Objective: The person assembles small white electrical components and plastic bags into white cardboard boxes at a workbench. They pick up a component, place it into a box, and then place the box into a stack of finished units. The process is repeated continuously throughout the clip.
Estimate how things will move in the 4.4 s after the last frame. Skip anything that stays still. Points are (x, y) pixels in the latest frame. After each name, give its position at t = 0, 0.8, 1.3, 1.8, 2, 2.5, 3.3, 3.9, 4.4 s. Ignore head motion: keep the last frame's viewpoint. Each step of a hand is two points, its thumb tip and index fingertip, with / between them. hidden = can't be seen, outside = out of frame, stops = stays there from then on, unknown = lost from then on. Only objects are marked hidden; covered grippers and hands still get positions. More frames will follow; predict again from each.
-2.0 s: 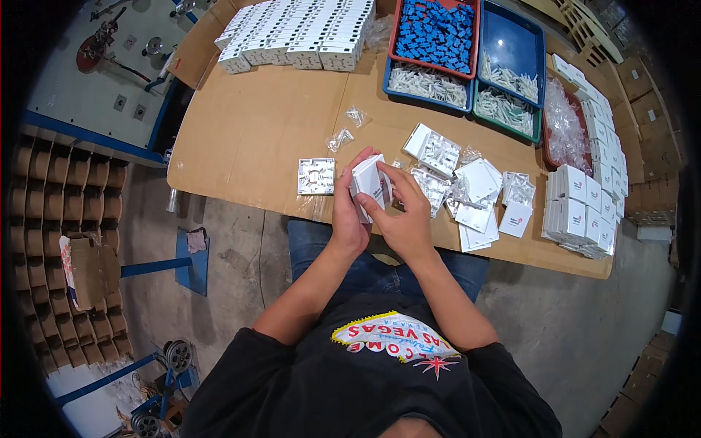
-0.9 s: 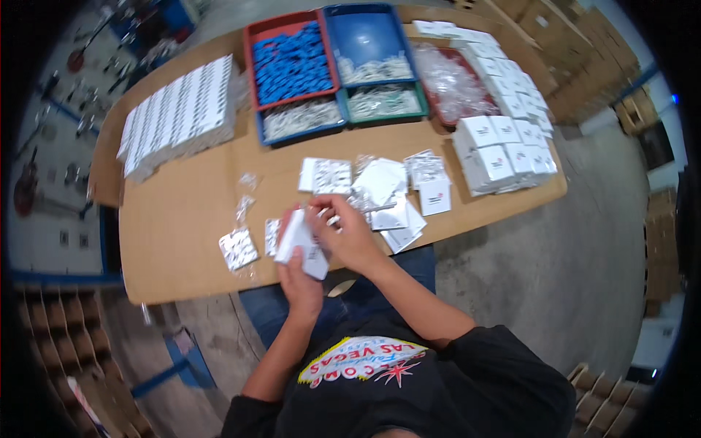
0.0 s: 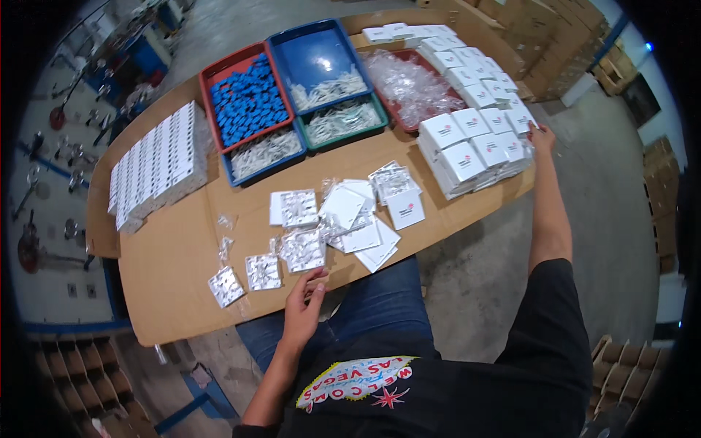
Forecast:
white square box with logo cover: (522, 122) (516, 149) stops
white square plastic box base: (299, 208) (299, 208) (301, 205) (227, 235) (226, 247) (221, 283) (255, 272) (262, 274) (257, 277)
white square cover with logo: (342, 206) (342, 206) (342, 206) (342, 206) (342, 206) (342, 201) (341, 193) (311, 226) (278, 241)
left hand: (323, 286)/(322, 269) (291, 273)/(288, 265) (280, 277)/(277, 269) (223, 265)/(230, 259) (214, 265)/(231, 259) (200, 286)/(211, 264) (223, 270)/(247, 244) (230, 269)/(256, 245) (228, 276)/(247, 246)
right hand: (529, 120)/(534, 123) (400, 178)/(397, 163) (316, 217)/(298, 189) (233, 210)/(229, 224) (232, 233)/(232, 233) (296, 208)/(286, 196) (347, 183)/(336, 180) (314, 217)/(296, 214) (275, 250)/(272, 230)

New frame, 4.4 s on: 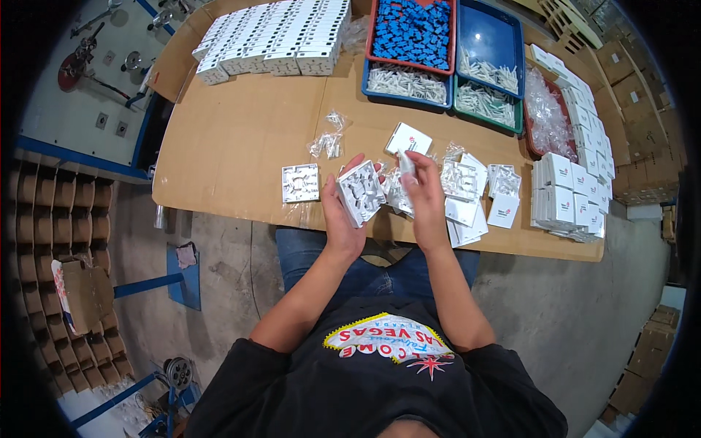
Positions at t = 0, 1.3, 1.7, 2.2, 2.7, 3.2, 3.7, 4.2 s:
white square plastic box base: (361, 192) (388, 208) (381, 198) (585, 220) (600, 225) hidden hidden hidden
white square cover with logo: (406, 170) (396, 211) (388, 196) (588, 218) (602, 223) hidden hidden hidden
left hand: (330, 175)/(362, 157) (402, 226)/(397, 176) (369, 194)/(375, 171) (428, 231)/(436, 215) (421, 249)/(421, 244) (381, 194)/(381, 194) (352, 219)/(335, 199) (356, 208)/(336, 176)
right hand: (406, 177)/(405, 157) (429, 159)/(397, 184) (391, 215)/(403, 184) (574, 228)/(589, 226) (600, 228)/(607, 229) (568, 210)/(566, 203) (448, 216)/(452, 206) (456, 214)/(458, 207)

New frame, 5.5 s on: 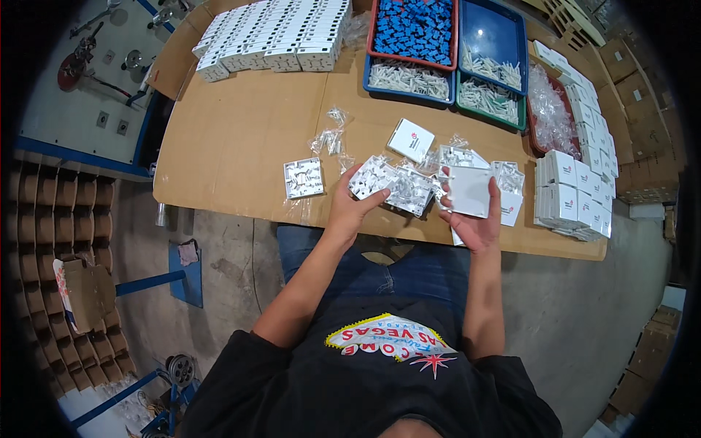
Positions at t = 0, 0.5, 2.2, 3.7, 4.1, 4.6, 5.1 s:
white square plastic box base: (372, 178) (382, 188) (380, 205) (374, 214) (385, 215) (384, 216) (397, 214)
white square cover with logo: (470, 192) (440, 187) (388, 209) (394, 207) (387, 213) (385, 214) (403, 219)
left hand: (387, 193)/(370, 166) (384, 193)/(359, 163) (376, 212)/(386, 179) (351, 181)/(392, 190) (355, 182)/(394, 190) (354, 183)/(394, 192) (401, 217)/(401, 186)
right hand: (495, 177)/(448, 171) (472, 170)/(427, 162) (398, 184)/(382, 205) (381, 248)/(388, 192) (376, 247)/(378, 199) (374, 247)/(374, 201) (439, 183)/(419, 181)

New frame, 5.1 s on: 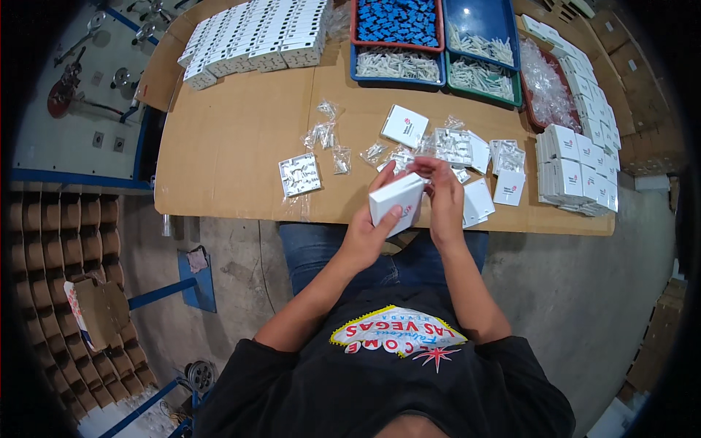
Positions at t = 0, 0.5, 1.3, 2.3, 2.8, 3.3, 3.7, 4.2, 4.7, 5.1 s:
white square plastic box base: (394, 203) (401, 208) (439, 198) (602, 144) hidden hidden hidden hidden hidden hidden
white square cover with logo: (401, 207) (406, 214) (446, 203) (603, 141) hidden hidden hidden hidden hidden hidden
white square plastic box base: (508, 158) (508, 158) (508, 158) (508, 158) (508, 158) (506, 159) (465, 148) (365, 169) (351, 133) (377, 159)
white square cover with logo: hidden hidden hidden hidden hidden hidden hidden (380, 184) (444, 161) (453, 155)
left hand: (399, 205)/(398, 173) (402, 224)/(396, 196) (414, 213)/(426, 187) (409, 148)/(415, 150) (377, 148)/(383, 143) (370, 190)/(377, 182) (399, 187)/(402, 175) (343, 149)/(361, 146) (370, 124)/(348, 113) (338, 137)/(378, 125)
right hand: (435, 167)/(415, 166) (444, 169)/(413, 189) (438, 227)/(459, 182) (593, 141)/(605, 140) (555, 143)/(558, 130) (495, 167)/(519, 150) (458, 163)/(471, 138) (368, 206)/(375, 146) (440, 143)/(425, 132) (479, 136)/(431, 128)

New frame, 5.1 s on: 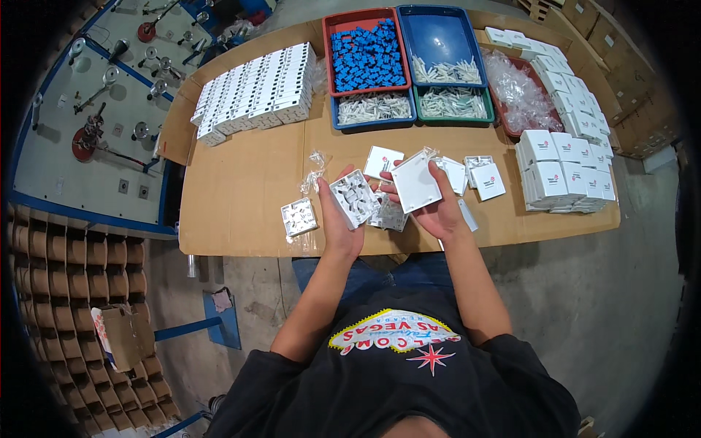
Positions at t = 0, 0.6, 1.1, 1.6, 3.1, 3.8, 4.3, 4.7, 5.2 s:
white square plastic box base: (354, 197) (370, 205) (371, 198) (393, 205) (562, 95) (575, 105) hidden hidden hidden
white square cover with logo: (416, 183) (397, 197) (378, 200) (400, 207) (563, 93) (576, 104) hidden hidden hidden
white square plastic box base: (298, 217) (298, 217) (298, 217) (298, 217) (298, 217) (298, 217) (298, 217) (302, 218) (325, 206)
white square cover with logo: (467, 216) (467, 216) (467, 216) (467, 216) (467, 216) (467, 216) (467, 216) (452, 225) (472, 212)
left hand: (317, 182)/(352, 167) (335, 188)/(371, 169) (346, 190)/(370, 166) (405, 214)/(398, 175) (437, 233)/(440, 212) (426, 227)/(430, 215) (315, 220)/(298, 207) (311, 236)/(285, 207) (334, 221)/(310, 187)
right hand: (434, 161)/(396, 162) (387, 204)/(396, 172) (362, 222)/(379, 175) (421, 175)/(404, 183) (552, 100)/(566, 90) (567, 104)/(579, 95) (493, 150)/(493, 143) (461, 212)/(470, 194) (481, 197)/(477, 190)

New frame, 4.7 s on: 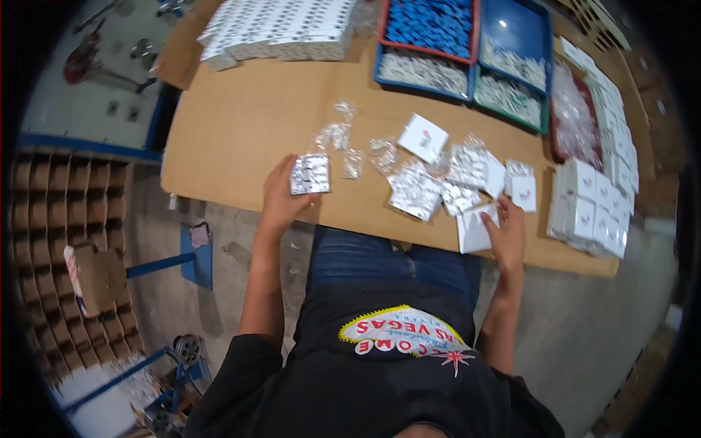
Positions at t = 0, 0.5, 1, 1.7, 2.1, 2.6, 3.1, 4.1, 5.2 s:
white square plastic box base: (310, 174) (346, 172) (412, 196) (406, 189) (405, 188) (411, 186) (408, 184) (404, 187) (442, 217)
white square cover with logo: (478, 229) (505, 225) (478, 188) (424, 192) (426, 190) (425, 190) (429, 192) (418, 190) (455, 224)
left hand: (316, 198)/(293, 158) (354, 195)/(332, 145) (415, 198)/(414, 165) (386, 177)/(411, 154) (386, 182)/(411, 156) (387, 188)/(413, 160) (385, 194)/(412, 160) (383, 184)/(405, 157) (454, 240)/(465, 187)
right hand: (486, 215)/(501, 199) (514, 209)/(510, 199) (512, 172)/(473, 151) (403, 195)/(431, 162) (402, 199)/(433, 161) (396, 211)/(428, 168) (402, 209)/(435, 173) (400, 198)/(424, 167) (487, 180)/(448, 194)

